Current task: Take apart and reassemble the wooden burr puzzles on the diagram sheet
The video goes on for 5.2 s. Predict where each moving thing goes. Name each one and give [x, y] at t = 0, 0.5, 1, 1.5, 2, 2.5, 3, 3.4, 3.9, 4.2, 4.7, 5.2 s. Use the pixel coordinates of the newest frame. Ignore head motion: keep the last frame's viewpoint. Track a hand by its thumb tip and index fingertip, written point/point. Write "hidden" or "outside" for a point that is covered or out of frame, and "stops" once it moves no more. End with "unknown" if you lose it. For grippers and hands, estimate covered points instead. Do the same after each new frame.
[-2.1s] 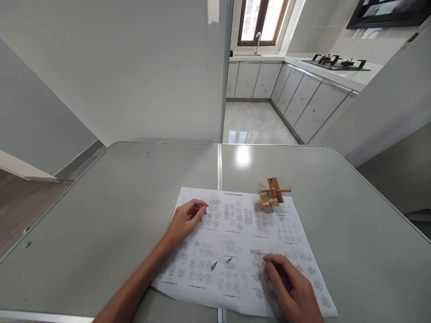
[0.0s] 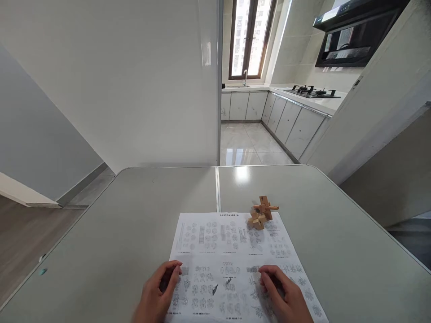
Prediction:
flat wooden puzzle slat with narrow side notch: [268, 208] [268, 208] [268, 209] [261, 223] [220, 285] [216, 284] [216, 280] [215, 282] [216, 283] [215, 283] [221, 284] [247, 281]
flat wooden puzzle slat with wide side notch: [265, 206] [265, 206] [266, 207] [260, 222] [219, 282] [218, 288] [217, 288] [217, 285] [218, 284] [220, 285] [215, 283] [215, 279]
left hand: [180, 270]/[181, 268] [180, 270]/[181, 269] [180, 270]/[181, 269] [179, 274]/[181, 273] [210, 280]/[212, 269] [206, 278]/[208, 274] [207, 274]/[208, 274] [205, 274]/[206, 272] [208, 273]/[208, 270] [208, 273]/[208, 270] [207, 273]/[207, 269] [203, 271]/[203, 268]
right hand: [264, 273]/[259, 275] [277, 225]/[275, 222] [275, 205]/[271, 206] [276, 231]/[272, 232] [236, 280]/[229, 280] [231, 286]/[225, 279] [230, 278]/[224, 280] [228, 278]/[222, 281] [231, 281]/[225, 276] [220, 318]/[226, 263] [219, 303]/[220, 260] [243, 297]/[247, 259]

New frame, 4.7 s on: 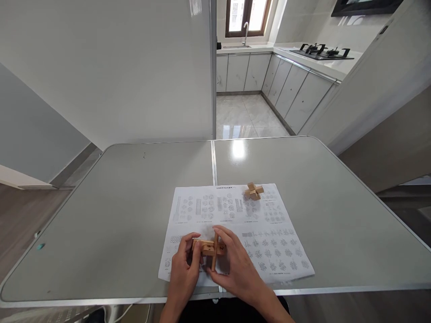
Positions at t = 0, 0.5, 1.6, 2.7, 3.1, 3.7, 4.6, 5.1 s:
flat wooden puzzle slat with narrow side notch: [215, 250] [239, 246] [245, 242] [245, 242] [245, 242] [245, 239] [207, 213] [185, 202]
flat wooden puzzle slat with wide side notch: [209, 249] [209, 246] [228, 262] [264, 247] [257, 243] [254, 241] [211, 210] [189, 198]
flat wooden puzzle slat with closed slot: [201, 244] [201, 242] [220, 242] [224, 235] [230, 247] [236, 242] [203, 217] [182, 207]
left hand: [201, 242]/[201, 238] [197, 241]/[197, 237] [207, 251]/[205, 242] [216, 237]/[215, 231] [226, 228]/[232, 226] [251, 253]/[249, 225] [214, 218]/[207, 199] [195, 204]/[186, 191]
right hand: [214, 266]/[214, 230] [236, 259]/[240, 227] [232, 267]/[231, 287] [267, 260]/[268, 280] [262, 257]/[266, 274] [259, 254]/[262, 270] [258, 256]/[268, 273] [248, 216]/[250, 226]

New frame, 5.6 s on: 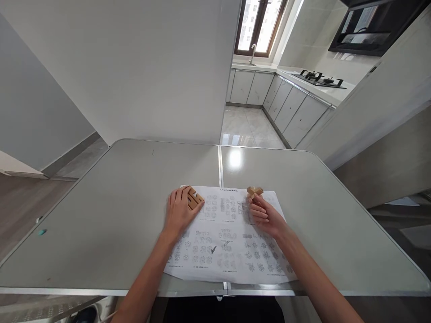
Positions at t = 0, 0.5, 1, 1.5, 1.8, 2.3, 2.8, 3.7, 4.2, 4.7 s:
pale notched wooden puzzle block: [253, 193] [227, 203] [228, 199] [225, 200] [227, 200] [227, 199] [228, 203] [222, 200] [226, 203] [227, 199]
pale notched wooden puzzle block: [255, 194] [230, 204] [234, 199] [232, 200] [233, 201] [235, 201] [237, 204] [232, 202] [236, 201] [246, 203]
pale notched wooden block with marked end: [257, 190] [233, 201] [235, 195] [233, 195] [234, 195] [235, 194] [235, 198] [241, 196] stops
left hand: [201, 202]/[193, 188] [233, 214]/[227, 193] [245, 205]/[241, 192] [241, 206]/[238, 193] [243, 207]/[239, 192] [244, 207]/[239, 194] [245, 211]/[242, 197] [232, 206]/[228, 192] [240, 204]/[236, 203] [236, 199]/[235, 202]
right hand: [255, 194]/[254, 202] [234, 211]/[236, 222] [235, 204]/[238, 214] [240, 202]/[235, 212] [239, 202]/[233, 202] [238, 201]/[233, 201] [242, 199]/[234, 195] [249, 194]/[246, 202] [246, 196]/[240, 197] [253, 198]/[238, 195]

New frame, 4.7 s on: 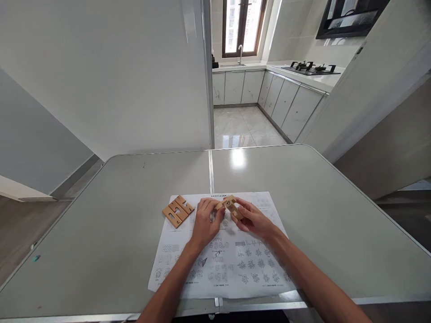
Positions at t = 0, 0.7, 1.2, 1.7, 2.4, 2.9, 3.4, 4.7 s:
pale notched wooden puzzle block: [219, 206] [206, 213] [212, 213] [212, 211] [212, 214] [184, 231] [154, 235] [155, 238]
pale notched wooden puzzle block: [234, 211] [217, 208] [218, 208] [218, 209] [217, 211] [190, 228] [160, 230] [157, 233]
pale notched wooden block with marked end: [230, 201] [229, 203] [231, 206] [227, 207] [222, 208] [196, 225] [166, 226] [162, 227]
left hand: [223, 208]/[223, 210] [211, 215]/[203, 226] [223, 219]/[212, 202] [225, 213]/[216, 200] [225, 215]/[218, 202] [198, 231]/[188, 216] [169, 231]/[158, 222] [151, 245]/[140, 263]
right hand: [238, 206]/[225, 203] [231, 207]/[229, 206] [231, 209]/[225, 202] [231, 212]/[221, 204] [232, 217]/[218, 208] [231, 213]/[224, 214] [230, 214]/[224, 216] [229, 215]/[224, 219]

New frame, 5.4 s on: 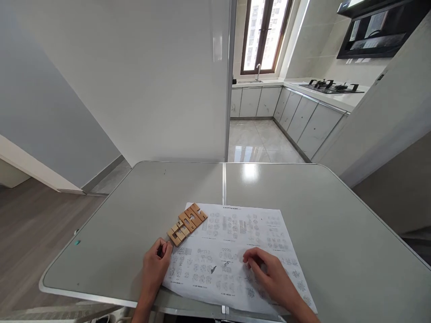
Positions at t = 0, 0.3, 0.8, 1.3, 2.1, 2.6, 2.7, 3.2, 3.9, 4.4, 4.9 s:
flat wooden puzzle slat with narrow side notch: [193, 217] [193, 217] [193, 217] [193, 217] [193, 217] [197, 216] [197, 216] [205, 216] [240, 250] stops
flat wooden puzzle slat with wide side notch: [199, 213] [199, 213] [199, 213] [199, 213] [199, 213] [201, 212] [202, 211] [209, 213] [248, 245] [248, 245] [253, 250]
flat wooden puzzle slat with closed slot: [187, 223] [187, 223] [187, 223] [187, 223] [187, 223] [191, 217] [192, 217] [199, 218] [231, 252] [228, 245] [226, 237]
left hand: [169, 244]/[160, 256] [171, 244]/[161, 256] [172, 243]/[163, 254] [173, 243]/[164, 254] [192, 233]/[183, 220] [200, 222]/[199, 208] [200, 222]/[200, 210] [209, 223]/[211, 212] [243, 272]/[244, 238] [229, 259]/[231, 233] [223, 244]/[226, 233]
right hand: [250, 258]/[245, 264] [257, 273]/[252, 276] [257, 268]/[252, 272] [257, 268]/[252, 268] [259, 267]/[253, 269] [259, 266]/[253, 267] [260, 265]/[254, 266] [260, 262]/[255, 263] [260, 261]/[255, 261] [251, 256]/[251, 248] [254, 258]/[255, 254]

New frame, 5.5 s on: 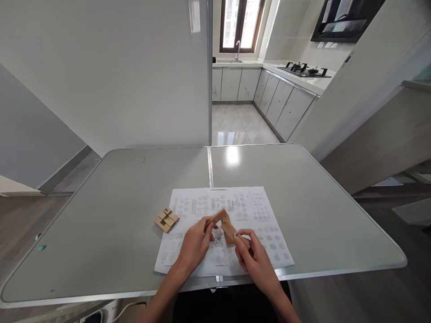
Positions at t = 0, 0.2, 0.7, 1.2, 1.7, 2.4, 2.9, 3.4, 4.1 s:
flat wooden puzzle slat with narrow side notch: [227, 227] [227, 227] [227, 227] [227, 227] [227, 227] [227, 227] [229, 229] [214, 232] [207, 241]
flat wooden puzzle slat with wide side notch: [237, 237] [230, 239] [226, 251] [217, 261] [203, 262] [195, 250] [194, 246] [189, 247] [191, 243]
flat wooden puzzle slat with closed slot: [215, 219] [217, 228] [216, 239] [207, 251] [198, 252] [194, 241] [194, 237] [190, 239] [195, 239]
left hand: [213, 223]/[217, 222] [217, 234]/[221, 225] [214, 258]/[218, 234] [202, 273]/[205, 244] [197, 269]/[197, 244] [191, 259]/[192, 237] [189, 252]/[193, 233] [183, 245]/[190, 237] [187, 255]/[193, 244]
right hand: [237, 237]/[234, 238] [233, 243]/[230, 244] [228, 253]/[226, 258] [214, 260]/[214, 251] [204, 264]/[204, 254] [210, 253]/[211, 241] [227, 236]/[229, 231] [219, 235]/[213, 238] [210, 249]/[207, 254]

